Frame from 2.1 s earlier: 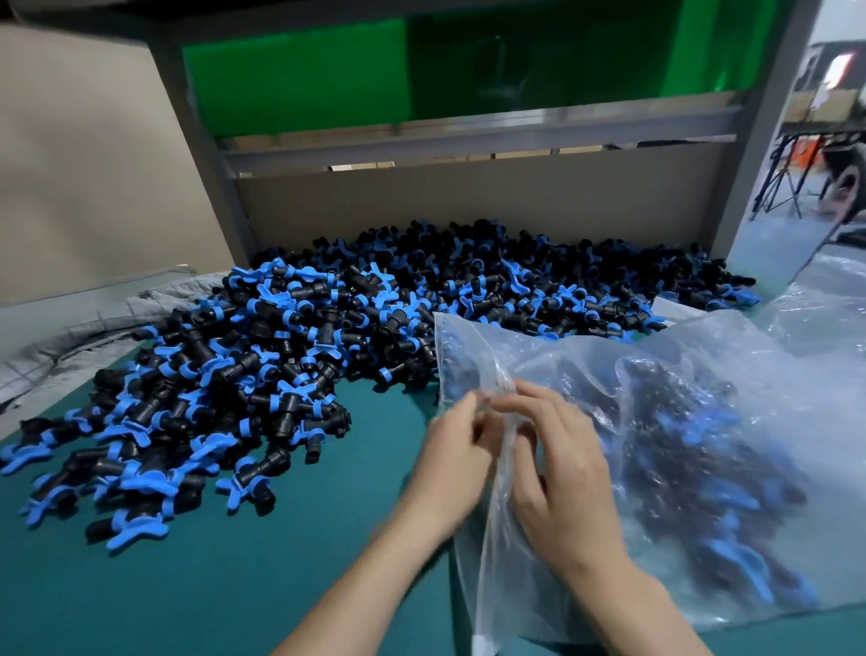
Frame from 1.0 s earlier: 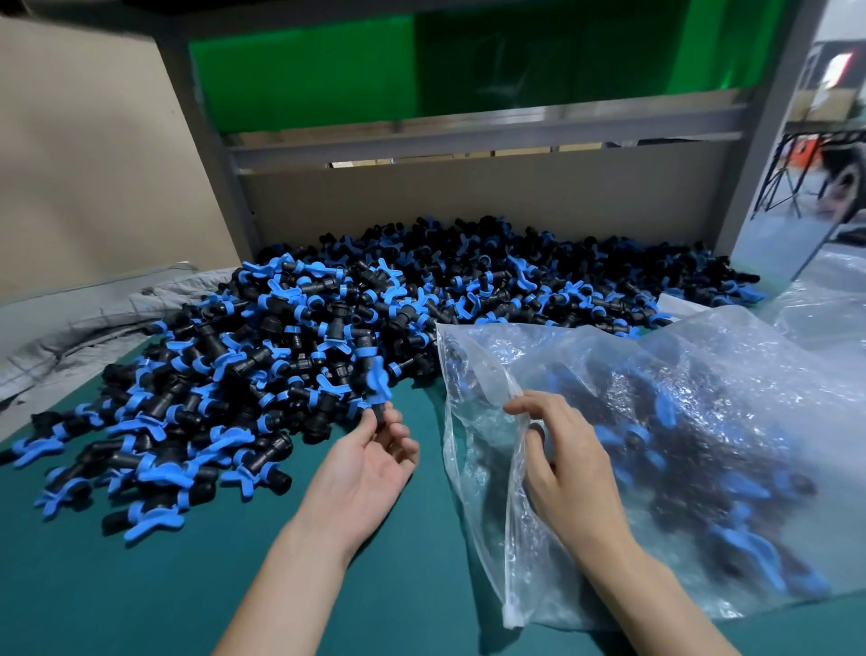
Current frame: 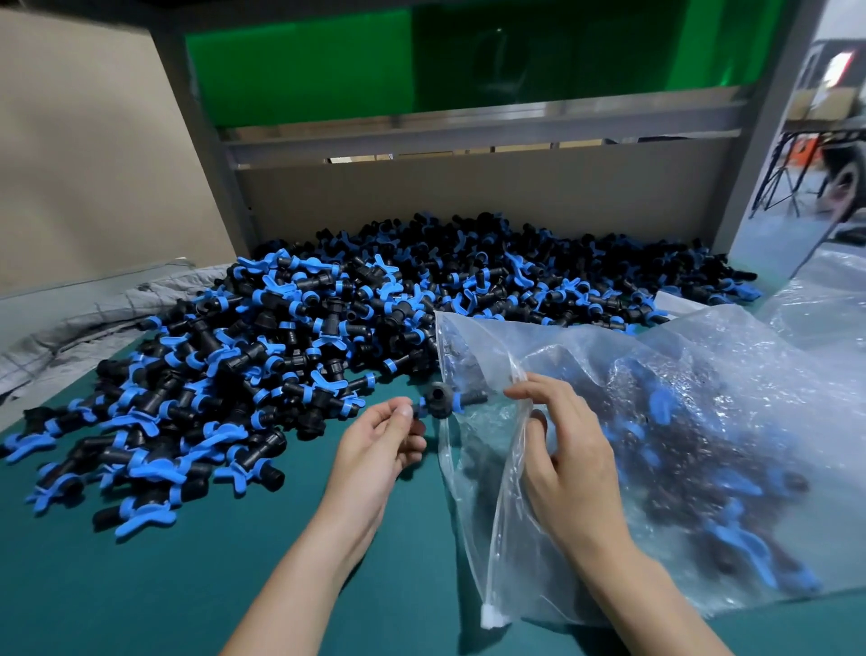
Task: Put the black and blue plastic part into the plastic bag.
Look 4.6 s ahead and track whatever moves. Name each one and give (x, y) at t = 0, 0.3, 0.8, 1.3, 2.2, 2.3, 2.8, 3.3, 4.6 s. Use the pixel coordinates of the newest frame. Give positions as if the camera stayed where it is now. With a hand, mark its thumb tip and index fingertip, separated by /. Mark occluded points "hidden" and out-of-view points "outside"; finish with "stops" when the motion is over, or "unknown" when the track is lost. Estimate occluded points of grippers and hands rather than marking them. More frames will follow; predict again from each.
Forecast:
clear plastic zip bag: (649, 467) (666, 464) (694, 456) (673, 462) (661, 466) (660, 464) (650, 462) (645, 462) (655, 464)
black and blue plastic valve: (338, 396) (338, 396) (338, 396) (351, 381) (373, 354) (373, 358) (394, 373) (397, 365) (453, 396)
left hand: (408, 410)/(416, 405) (517, 447)/(524, 431) unknown
right hand: (536, 418)/(508, 392) (537, 422)/(509, 384) (557, 414)/(534, 369) (540, 419)/(510, 389) (530, 440)/(498, 429) (530, 442)/(498, 430) (524, 437)/(496, 432) (522, 435)/(497, 432) (534, 416)/(503, 408)

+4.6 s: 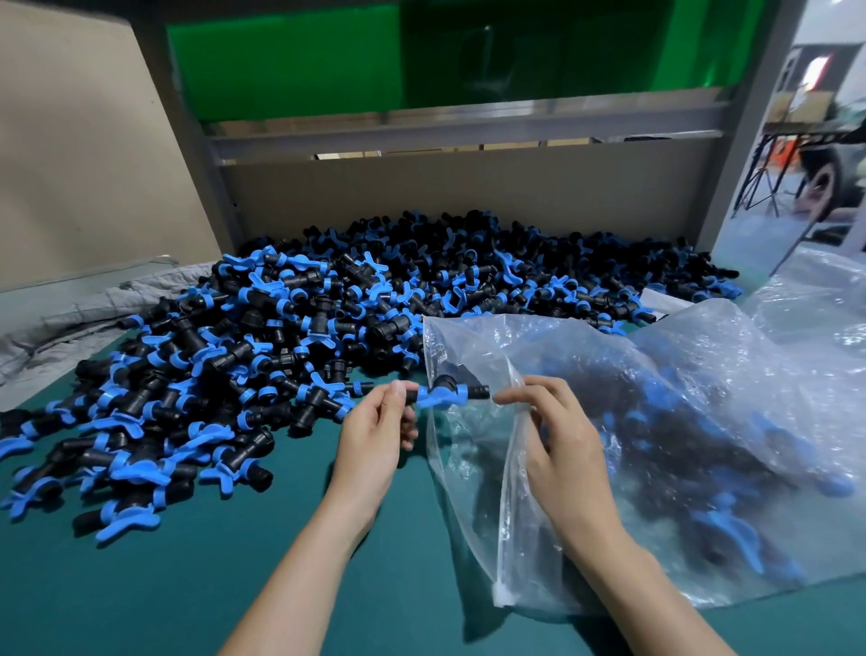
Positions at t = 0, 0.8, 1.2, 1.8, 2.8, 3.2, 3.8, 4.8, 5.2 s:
clear plastic zip bag: (643, 457) (672, 448) (650, 454) (647, 455) (637, 454) (631, 449) stops
black and blue plastic valve: hidden hidden hidden (390, 372) (369, 358) (390, 349) (394, 353) (380, 357) (418, 364)

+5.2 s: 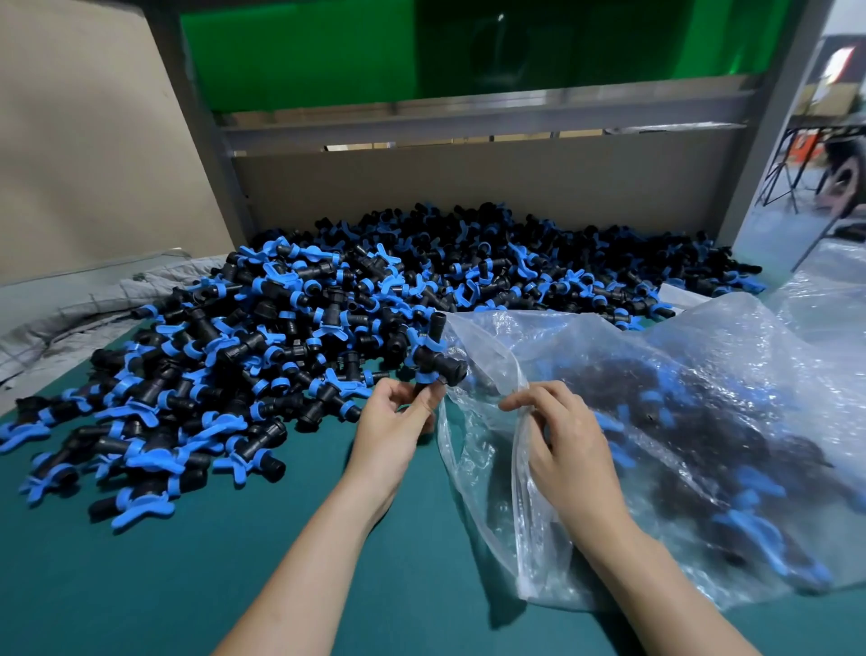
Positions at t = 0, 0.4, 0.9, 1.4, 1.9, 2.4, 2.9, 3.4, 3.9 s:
clear plastic zip bag: (649, 453) (662, 454) (696, 454) (685, 452) (671, 455) (658, 456) stops
black and blue plastic valve: (430, 358) (453, 386) hidden hidden hidden hidden hidden hidden hidden
black and blue plastic valve: hidden (425, 364) (425, 364) (425, 364) (422, 368) (369, 349) (422, 349) (446, 350) (452, 356)
left hand: (442, 383)/(422, 397) (431, 407)/(426, 406) unknown
right hand: (528, 414)/(502, 411) (549, 392)/(519, 377) (559, 399)/(523, 364) (557, 395)/(525, 371) (546, 407)/(519, 390) stops

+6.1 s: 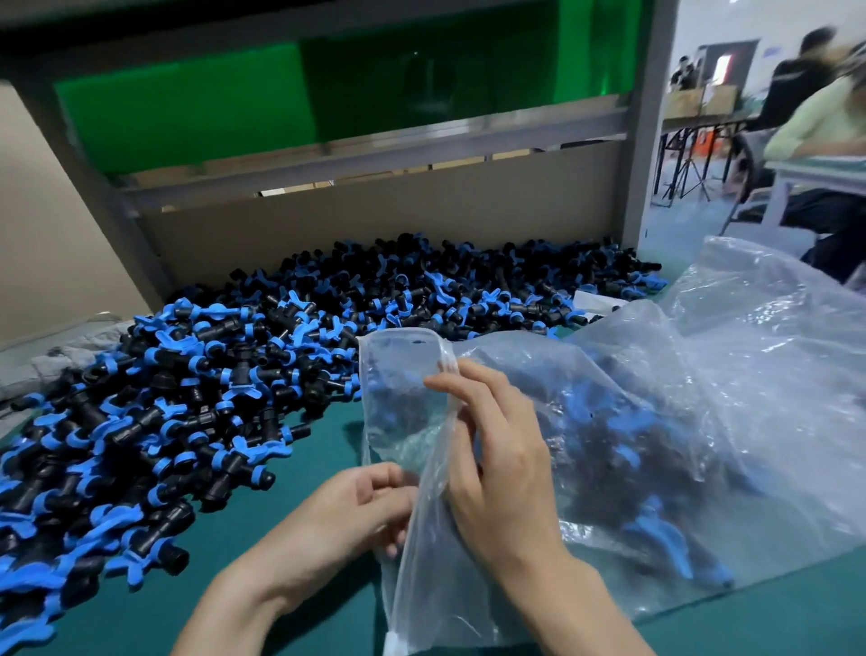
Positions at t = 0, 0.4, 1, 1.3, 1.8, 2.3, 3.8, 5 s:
clear plastic zip bag: (595, 473) (601, 471) (577, 475) (573, 479) (572, 475) (573, 478) (566, 477) (561, 479)
black and blue plastic valve: hidden hidden hidden hidden (281, 412) (347, 402) (387, 419) (408, 430)
right hand: (462, 416)/(430, 378) (440, 446)/(404, 408) (439, 447)/(410, 423) (444, 452)/(414, 438) (447, 451)/(417, 440) (445, 448)/(418, 440) (450, 455)/(419, 417) (436, 442)/(408, 389)

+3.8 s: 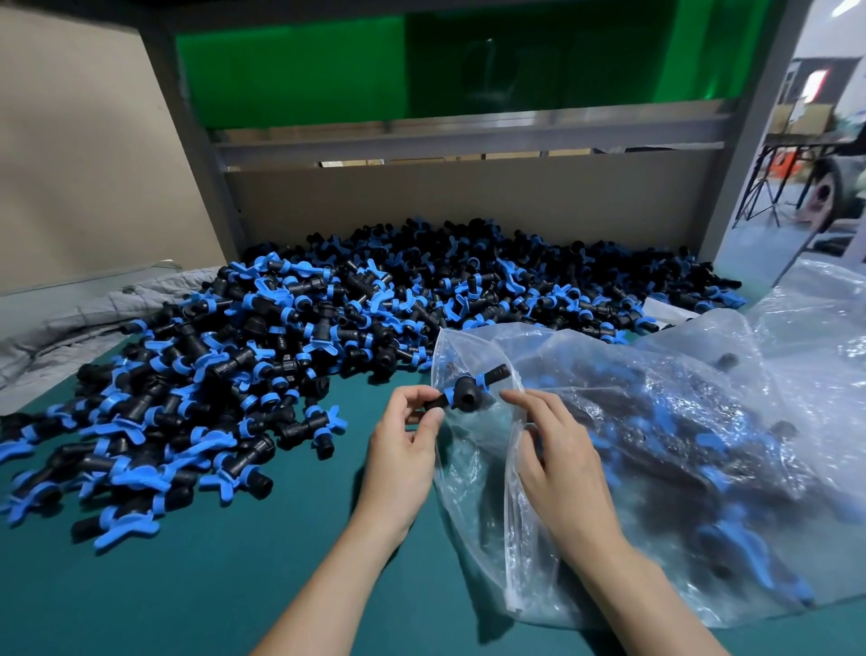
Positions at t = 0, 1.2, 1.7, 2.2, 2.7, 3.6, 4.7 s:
clear plastic zip bag: (647, 471) (657, 468) (679, 464) (663, 472) (647, 472) (637, 470) (636, 470)
black and blue plastic valve: (467, 391) (489, 404) hidden hidden hidden hidden hidden
black and blue plastic valve: (313, 429) (313, 429) (313, 429) (351, 426) (391, 424) (330, 377) (375, 393)
left hand: (436, 406)/(441, 394) (454, 391)/(470, 398) unknown
right hand: (526, 433)/(499, 393) (527, 416)/(504, 363) (552, 425)/(529, 366) (521, 431)/(497, 389) (526, 433)/(497, 400) stops

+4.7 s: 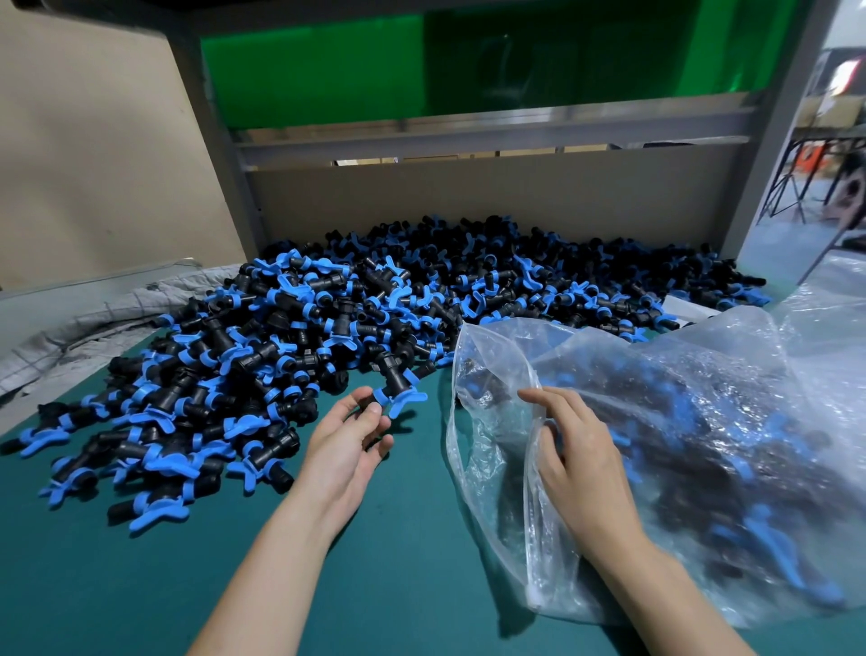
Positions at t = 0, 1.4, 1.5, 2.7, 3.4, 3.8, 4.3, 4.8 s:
clear plastic zip bag: (658, 467) (659, 466) (663, 467) (688, 468) (645, 470) stops
black and blue plastic valve: (395, 387) (383, 372) (443, 390) hidden hidden hidden hidden hidden
black and blue plastic valve: (262, 460) (262, 460) (262, 460) (262, 460) (349, 405) (366, 442) hidden hidden
black and blue plastic valve: hidden hidden hidden hidden hidden (395, 403) (386, 474) (388, 496)
left hand: (380, 408)/(377, 392) (377, 395)/(389, 392) (405, 402)/(414, 393) (467, 427)/(492, 416) (368, 424)/(326, 388) (264, 415)/(228, 398) (330, 421)/(272, 403) (328, 410)/(312, 387)
right hand: (547, 429)/(519, 397) (544, 423)/(517, 391) (548, 419)/(521, 384) (550, 419)/(525, 374) (538, 429)/(512, 402) stops

